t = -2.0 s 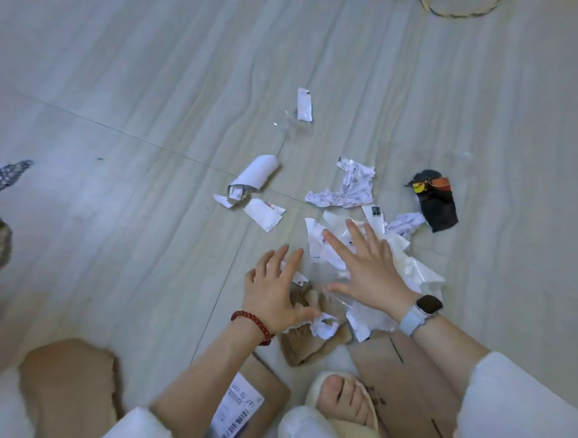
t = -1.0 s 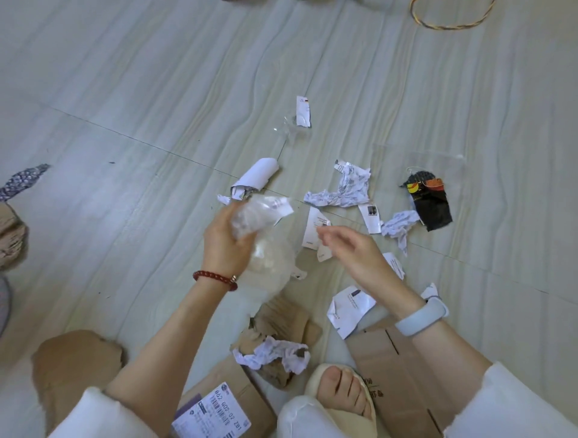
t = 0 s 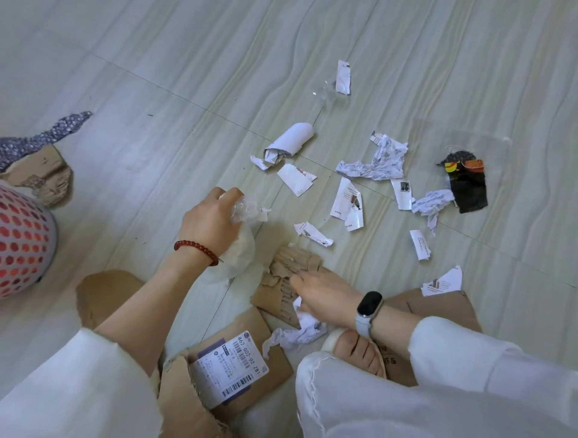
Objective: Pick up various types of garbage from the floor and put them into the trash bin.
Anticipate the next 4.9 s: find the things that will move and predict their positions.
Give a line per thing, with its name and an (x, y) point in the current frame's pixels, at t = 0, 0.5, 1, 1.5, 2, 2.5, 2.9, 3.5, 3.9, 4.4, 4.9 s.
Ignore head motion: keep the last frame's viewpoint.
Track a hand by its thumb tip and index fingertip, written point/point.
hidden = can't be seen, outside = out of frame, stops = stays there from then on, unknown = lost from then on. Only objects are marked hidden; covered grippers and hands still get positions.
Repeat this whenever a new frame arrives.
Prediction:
translucent white plastic bag: (237, 242) (232, 247) (248, 212) (263, 142) (252, 156) (226, 166) outside outside outside outside outside
rolled white paper: (288, 143) (288, 143) (288, 143) (288, 143) (327, 150) (290, 125) outside outside hidden hidden hidden
folded torn cardboard piece: (287, 284) (313, 217) stops
large crumpled white paper: (381, 160) (381, 160) (381, 160) (386, 150) (366, 162) (374, 160) (160, 12) outside outside outside outside
crumpled white paper strip: (291, 336) (278, 256) (330, 199) hidden hidden hidden hidden hidden hidden hidden hidden
flat white paper scrap: (296, 179) (296, 179) (296, 179) (296, 179) (313, 170) (296, 175) stops
left hand: (230, 212)/(238, 200) (225, 219)/(231, 207) (232, 200)/(258, 170) (276, 158)/(266, 141) (309, 171)/(300, 144) (269, 151)/(267, 148) outside outside outside outside outside
right hand: (307, 291)/(300, 281) (305, 267)/(304, 252) (340, 208)/(334, 203) (349, 185)/(362, 160) (361, 175)/(366, 172) (375, 155)/(379, 159) outside/(172, 14) outside outside outside outside

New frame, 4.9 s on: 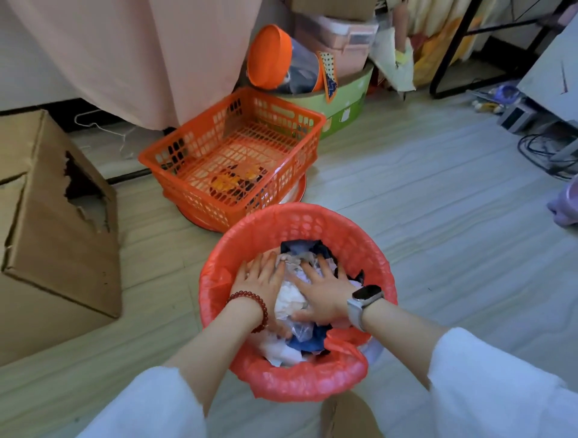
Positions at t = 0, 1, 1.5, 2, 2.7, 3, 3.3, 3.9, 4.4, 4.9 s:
flat white paper scrap: outside outside (549, 435) outside outside outside outside outside outside outside
left hand: (291, 329)/(282, 254) outside (549, 436)/(558, 420) outside outside outside outside outside outside outside
right hand: (289, 312)/(286, 267) outside outside outside outside outside outside outside outside outside

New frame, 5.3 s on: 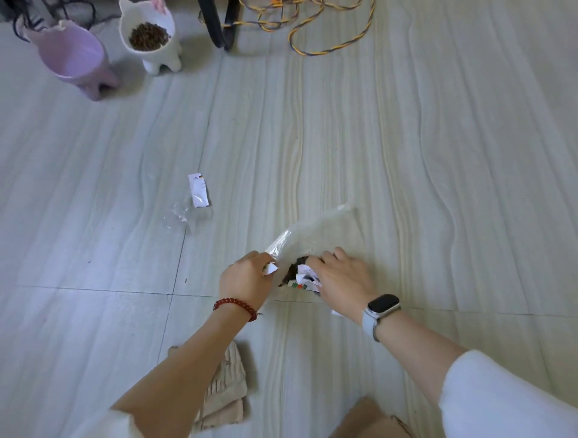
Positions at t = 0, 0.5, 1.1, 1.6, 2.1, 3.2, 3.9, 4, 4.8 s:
small crumpled white paper: (307, 276) (240, 352) (211, 395) (326, 322) (334, 302) hidden hidden hidden hidden
black snack wrapper: (307, 282) (278, 306) (235, 337) hidden hidden hidden hidden hidden hidden
clear zip bag: (316, 239) (201, 311) (178, 349) (180, 327) (142, 337) hidden hidden hidden hidden
small dark bubble wrap scrap: (294, 271) (211, 338) (186, 401) (305, 323) (310, 303) hidden hidden hidden hidden
narrow white paper scrap: hidden (347, 315) (347, 315) (365, 308) hidden hidden hidden hidden hidden
triangular white printed paper scrap: (305, 284) hidden hidden (319, 337) hidden hidden hidden hidden hidden
flat white paper scrap: (270, 268) (167, 340) (149, 379) (159, 360) (118, 369) hidden hidden hidden hidden
left hand: (266, 263)/(270, 264) (167, 339)/(169, 353) (155, 372)/(144, 401) (155, 360)/(151, 362) (115, 375)/(107, 379) unknown
right hand: (328, 307)/(321, 283) (249, 334)/(243, 325) (271, 388)/(243, 388) (330, 318)/(343, 307) (340, 304)/(348, 294) unknown

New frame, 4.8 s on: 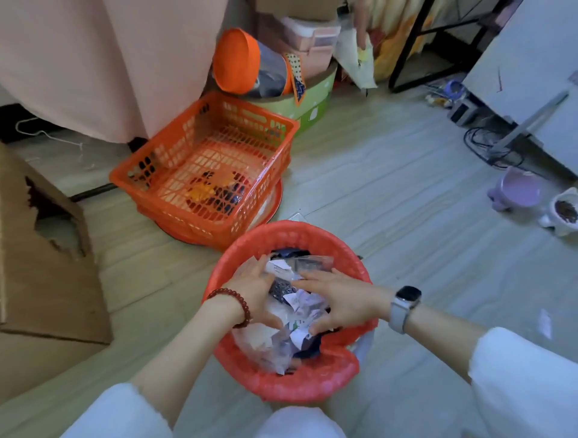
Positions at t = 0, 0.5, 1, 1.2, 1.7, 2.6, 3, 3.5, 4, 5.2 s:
perforated trash bin with red liner: (289, 312) (229, 324) (153, 334) (153, 334) (153, 334) (153, 334) (153, 334) (153, 334) (153, 334) (227, 347)
long dark bubble wrap strip: (326, 255) (326, 255) (326, 255) (326, 255) (329, 257) (542, 340) (533, 334) (523, 376) outside (238, 286)
rectangular white paper slip: (545, 323) (545, 323) (545, 323) (545, 323) (545, 323) (545, 323) (534, 312) (502, 352) (554, 387) hidden
small clear plastic scrap: hidden hidden hidden hidden hidden hidden (535, 317) (515, 335) outside hidden
left hand: (284, 320)/(276, 273) (258, 243)/(248, 222) (320, 233)/(315, 226) (332, 268)/(326, 256) (310, 298)/(298, 279) (437, 332)/(432, 307) (437, 334)/(432, 307) (425, 325)/(416, 309) (372, 377)/(358, 350) (126, 267)/(142, 259)
right hand: (307, 319)/(291, 272) (301, 273)/(294, 243) (358, 267)/(349, 264) (365, 264)/(355, 253) (362, 273)/(357, 269) (528, 327)/(557, 311) (528, 317)/(531, 312) (510, 340)/(504, 341) outside (228, 286)/(237, 279)

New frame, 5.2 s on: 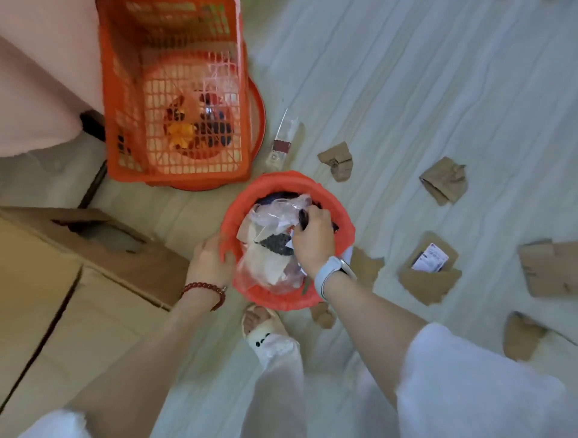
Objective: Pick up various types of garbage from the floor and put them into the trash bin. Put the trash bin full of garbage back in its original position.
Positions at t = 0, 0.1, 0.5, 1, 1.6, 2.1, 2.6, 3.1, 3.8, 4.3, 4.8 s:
perforated trash bin with red liner: (287, 240) (287, 240) (288, 244) (291, 243) (293, 246) (286, 246) (327, 298) outside outside outside outside
long dark bubble wrap strip: (303, 219) (296, 225) (290, 226) (293, 224) (290, 248) outside stops
left hand: (226, 249)/(225, 236) (225, 240)/(223, 227) (234, 224)/(236, 215) (244, 221)/(240, 208) (241, 232)/(230, 213) (259, 226)/(247, 201) (295, 282)/(295, 235) unknown
right hand: (301, 226)/(301, 216) (293, 233)/(295, 219) (265, 235)/(306, 197) (299, 244)/(295, 245) (274, 270)/(287, 237) (351, 262)/(348, 257) (491, 389)/(508, 344) unknown

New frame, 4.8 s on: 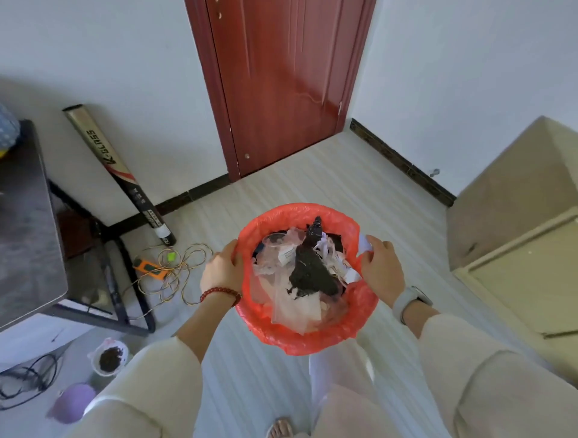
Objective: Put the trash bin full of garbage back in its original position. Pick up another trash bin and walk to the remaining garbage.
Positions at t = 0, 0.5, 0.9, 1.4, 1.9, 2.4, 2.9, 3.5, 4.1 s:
perforated trash bin with red liner: (305, 278) (267, 178) (227, 172) (209, 205) (200, 195) (207, 191) (207, 191) hidden hidden
left hand: (237, 246)/(238, 237) (215, 149)/(212, 145) (177, 149)/(176, 146) (177, 193)/(173, 192) (184, 179)/(180, 180) (205, 115)/(205, 119) (390, 137)/(393, 138) outside outside
right hand: (367, 249)/(366, 232) (302, 129)/(299, 123) (245, 127)/(243, 124) (221, 173)/(216, 170) (214, 168)/(211, 170) (233, 115)/(231, 119) (413, 168)/(412, 171) outside outside

